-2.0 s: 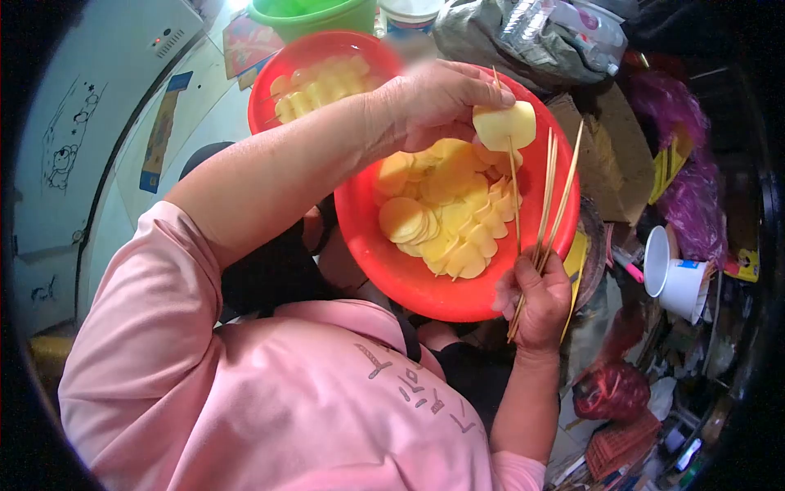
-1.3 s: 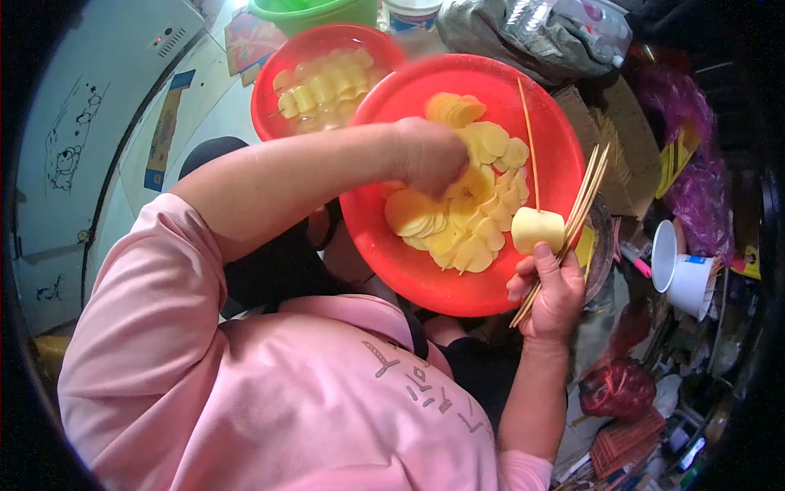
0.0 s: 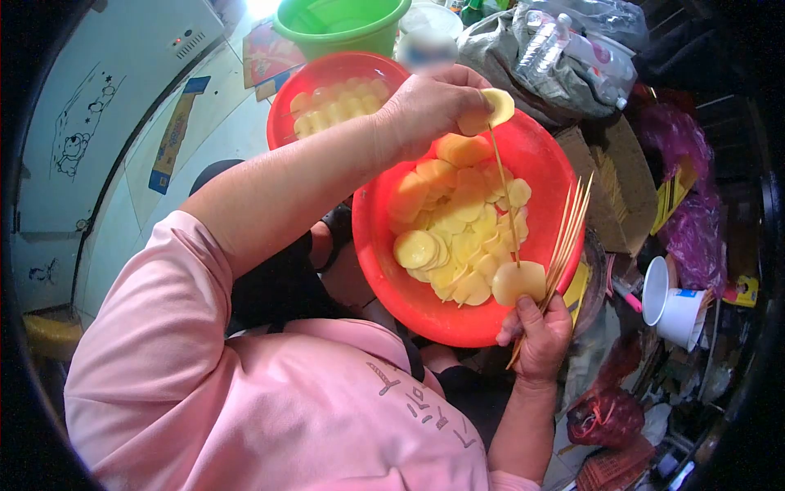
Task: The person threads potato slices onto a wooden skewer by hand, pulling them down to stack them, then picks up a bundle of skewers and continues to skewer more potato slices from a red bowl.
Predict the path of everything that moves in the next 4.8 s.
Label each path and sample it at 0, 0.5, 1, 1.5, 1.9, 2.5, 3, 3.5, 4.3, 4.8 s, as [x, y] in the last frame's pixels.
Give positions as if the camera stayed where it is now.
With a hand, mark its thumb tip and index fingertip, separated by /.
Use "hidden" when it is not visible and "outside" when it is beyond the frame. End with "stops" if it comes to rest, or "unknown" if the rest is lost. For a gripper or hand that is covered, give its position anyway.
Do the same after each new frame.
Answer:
bundle of wooden skewers: [563, 255] [563, 257] [560, 253] [584, 267] [581, 267] [567, 261] [574, 258] [571, 260] [566, 260] [586, 267]
wooden skewer: [513, 230] [514, 234] [519, 228] [551, 238] [547, 240] [522, 232] [523, 228] [524, 235] [527, 237] [550, 242]
potato slice: [519, 284] [519, 283] [522, 273] [550, 278] [547, 279] [529, 280] [531, 282] [529, 283] [529, 279] [550, 279]
potato slice: [489, 109] [492, 135] [520, 235] [553, 239] [547, 240] [525, 241] [527, 241] [526, 244] [528, 241] [550, 242]
potato slice: hidden hidden hidden hidden hidden [497, 127] [490, 115] [510, 141] [523, 202] [546, 203]
left hand: [485, 100]/[486, 95] [493, 112]/[491, 112] [528, 216]/[515, 221] [490, 195]/[482, 178] [465, 201]/[458, 188] [496, 121]/[494, 114] [491, 106]/[489, 98] [508, 124]/[509, 125] [528, 180]/[518, 189] [471, 179]/[467, 177]
right hand: [525, 295]/[523, 288] [526, 296]/[524, 289] [529, 283]/[525, 279] [559, 289]/[553, 284] [556, 290]/[551, 286] [536, 291]/[532, 289] [538, 292]/[535, 289] [537, 293]/[535, 290] [535, 290]/[532, 285] [559, 291]/[553, 287]

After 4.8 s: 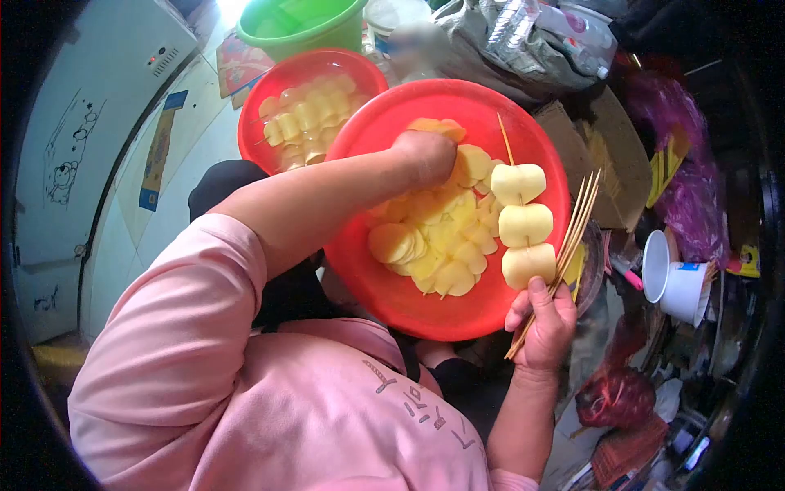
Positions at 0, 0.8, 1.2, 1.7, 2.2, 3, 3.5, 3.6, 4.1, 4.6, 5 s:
bundle of wooden skewers: [568, 249] [555, 244] [548, 236] [553, 239] [545, 236] [554, 246] [551, 246] [551, 246] [554, 245] [559, 252] [560, 253]
wooden skewer: [525, 225] [499, 215] [489, 212] [494, 218] [492, 214] [502, 222] [496, 225] [496, 225] [501, 223] [506, 229] [507, 230]
potato slice: [529, 265] [509, 270] [503, 265] [505, 266] [500, 266] [512, 266] [507, 270] [508, 271] [512, 270] [516, 276] [518, 276]
potato slice: [525, 225] [502, 228] [494, 224] [497, 226] [495, 225] [505, 226] [499, 231] [499, 231] [502, 230] [508, 234] [510, 236]
potato slice: [518, 183] [491, 182] [480, 180] [484, 182] [484, 183] [493, 186] [485, 190] [485, 191] [489, 190] [496, 194] [497, 196]
potato slice: hidden [458, 105] [443, 93] [457, 117] [471, 149] [481, 156] [471, 161] [473, 161] [477, 159] [483, 164] [485, 166]
left hand: [441, 165]/[438, 163] [459, 89]/[460, 87] [447, 76]/[447, 77] [457, 97]/[464, 97] [474, 128]/[470, 138] [388, 185]/[397, 179] [413, 163]/[414, 159] [412, 173]/[411, 170] [424, 208]/[429, 203] [430, 210]/[430, 205] [429, 203]/[434, 198]
right hand: [539, 277]/[533, 273] [519, 281]/[515, 276] [511, 278]/[508, 271] [513, 279]/[512, 273] [509, 277]/[506, 272] [523, 277]/[519, 276] [520, 282]/[515, 279] [520, 282]/[515, 279] [524, 280]/[518, 280] [529, 286]/[524, 283] [530, 286]/[525, 284]

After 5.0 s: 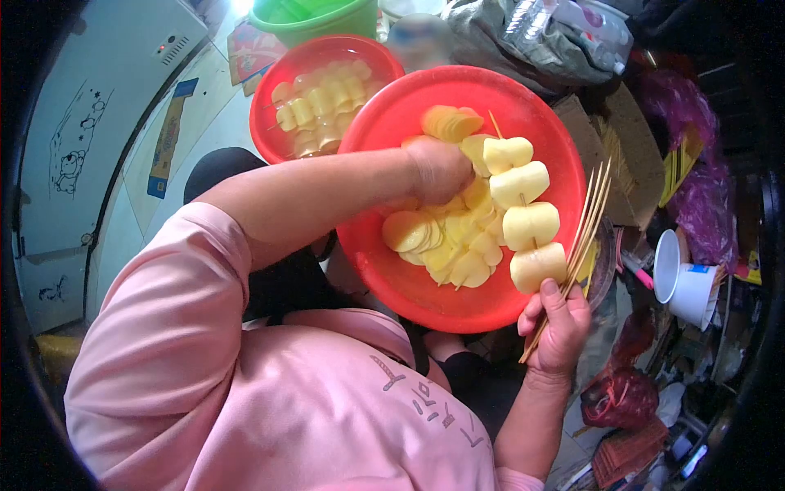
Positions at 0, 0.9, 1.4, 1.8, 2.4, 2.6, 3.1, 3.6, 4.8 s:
bundle of wooden skewers: [581, 245] [582, 238] [577, 237] [571, 238] [568, 241] [569, 241] [567, 238] [566, 238] [549, 245]
wooden skewer: [529, 220] [522, 214] [520, 216] [513, 215] [517, 215] [518, 215] [517, 209] [515, 209] [510, 215]
potato slice: [538, 268] [530, 265] [527, 268] [519, 269] [523, 269] [523, 269] [522, 264] [521, 264] [509, 266]
potato slice: [531, 226] [525, 223] [523, 225] [515, 228] [519, 227] [520, 228] [520, 222] [517, 223] [511, 224]
potato slice: hidden [492, 99] [490, 105] [490, 110] [498, 121] [501, 126] [503, 118] [496, 118] [509, 127]
left hand: [447, 191]/[451, 186] [488, 109]/[484, 99] [486, 84]/[487, 85] [488, 92]/[489, 99] [501, 103]/[497, 114] [504, 106]/[498, 118] [499, 125]/[497, 120] [497, 100]/[493, 110] [513, 171]/[504, 121]
right hand: [551, 278]/[545, 276] [539, 278]/[536, 273] [535, 280]/[532, 278] [525, 282]/[524, 277] [528, 281]/[524, 276] [528, 281]/[525, 276] [528, 277]/[527, 270] [525, 277]/[525, 270] [509, 280]/[508, 271]

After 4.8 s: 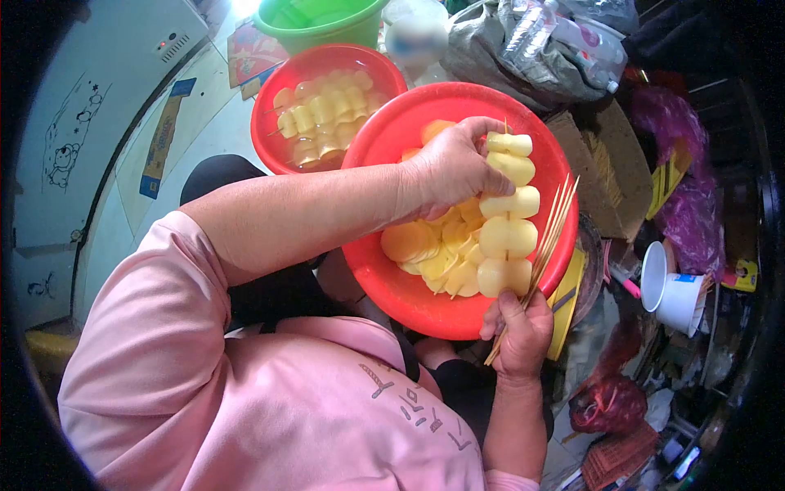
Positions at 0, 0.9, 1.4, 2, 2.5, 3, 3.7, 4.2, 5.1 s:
bundle of wooden skewers: [543, 257] [551, 271] [566, 273] [534, 263] [499, 242] [504, 247] [510, 246] [513, 246] [524, 247]
wooden skewer: [508, 228] [482, 221] [487, 254] hidden hidden hidden hidden hidden hidden
wooden skewer: hidden hidden hidden [519, 265] [482, 251] [481, 253] [485, 252] [488, 255] [491, 220]
potato slice: [505, 276] [472, 260] [465, 276] hidden hidden hidden hidden hidden hidden
potato slice: [508, 237] [482, 222] [486, 257] hidden hidden hidden hidden hidden hidden
potato slice: [512, 203] [489, 190] hidden hidden hidden hidden hidden hidden hidden
potato slice: hidden hidden hidden hidden hidden [468, 164] [473, 159] [482, 178] [488, 178]
left hand: [512, 187]/[504, 138] [504, 167]/[501, 142] [511, 227]/[531, 198] [410, 245]/[420, 233] [427, 218]/[430, 214] [473, 147]/[471, 145] [475, 147]/[479, 149] [485, 157]/[487, 158] [490, 157]/[488, 162]
right hand: [506, 289]/[504, 281] [524, 296]/[517, 288] [537, 303]/[531, 290] [517, 293]/[502, 284] [485, 277]/[473, 269] [485, 283]/[475, 273] [488, 280]/[480, 273] [490, 282]/[481, 273] [495, 273]/[490, 267]

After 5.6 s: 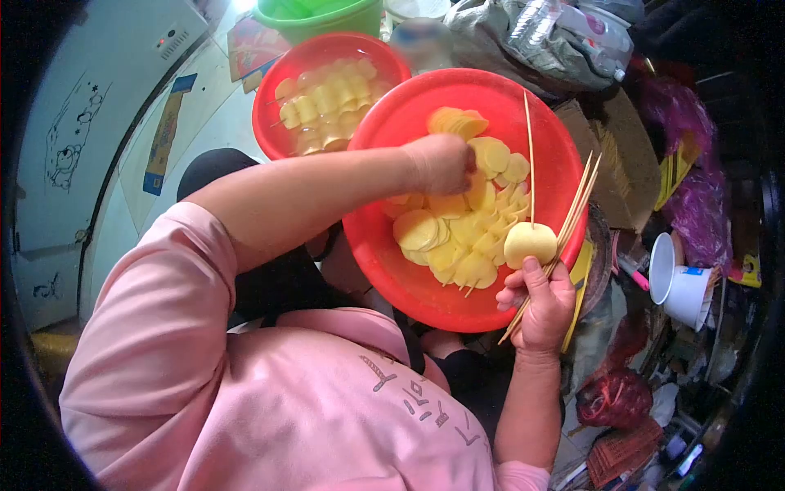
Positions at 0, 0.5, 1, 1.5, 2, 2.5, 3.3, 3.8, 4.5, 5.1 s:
wooden skewer: [532, 206] [519, 215] [504, 204] [505, 206] [507, 210] [514, 208] [510, 211] [511, 213] [504, 208] [505, 210]
potato slice: [530, 245] [522, 260] [510, 264] [512, 268] [512, 266] [513, 260] [515, 260] [518, 263] stops
potato slice: hidden hidden [478, 84] [480, 82] [490, 103] [511, 198] [510, 215] [512, 218] [506, 220] [508, 224]
left hand: [467, 188]/[466, 184] [466, 181]/[463, 176] [478, 75]/[476, 69] [477, 71]/[478, 67] [487, 82]/[486, 79] [515, 173]/[514, 176] [413, 183]/[417, 179] [444, 187]/[448, 176] [471, 82]/[473, 76] [471, 85]/[473, 86]
right hand: [530, 258]/[526, 255] [527, 270]/[522, 269] [514, 277]/[510, 277] [515, 280]/[512, 278] [515, 279]/[512, 273] [514, 275]/[512, 268] [521, 272]/[516, 268] [521, 276]/[517, 270] [517, 278]/[514, 276] [520, 279]/[517, 277]

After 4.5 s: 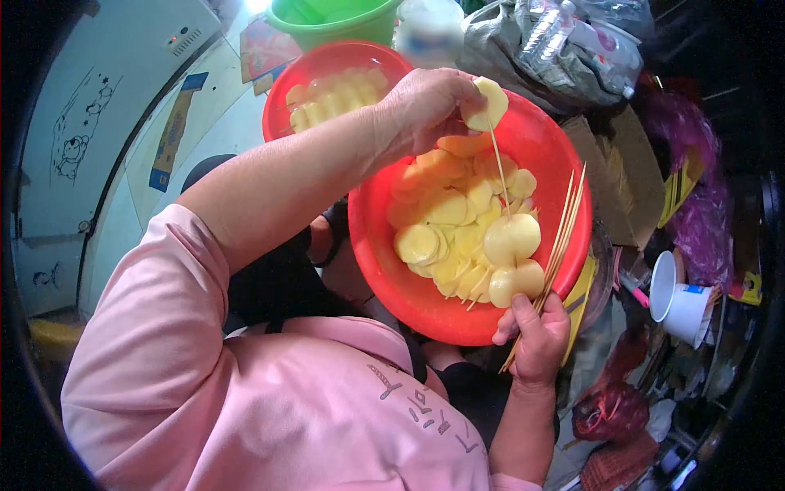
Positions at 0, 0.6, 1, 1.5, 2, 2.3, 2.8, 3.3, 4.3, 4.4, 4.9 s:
wooden skewer: [510, 226] [511, 228] [509, 226] [514, 226] [527, 227] [522, 230] [512, 228] stops
potato slice: [486, 104] [495, 113] [493, 122] [511, 181] [527, 198] [521, 199] [512, 204] [510, 202] [511, 208] stops
potato slice: hidden hidden hidden hidden hidden hidden [493, 119] [482, 93] [476, 84] [481, 94] [487, 99]
left hand: [483, 99]/[485, 93] [483, 102]/[485, 104] [489, 103]/[493, 107] [513, 150]/[507, 162] [511, 157]/[503, 168] [448, 204]/[447, 196] [487, 113]/[489, 104] [480, 86]/[478, 73] [474, 80]/[476, 79] [476, 85]/[479, 83] [482, 91]/[486, 88]

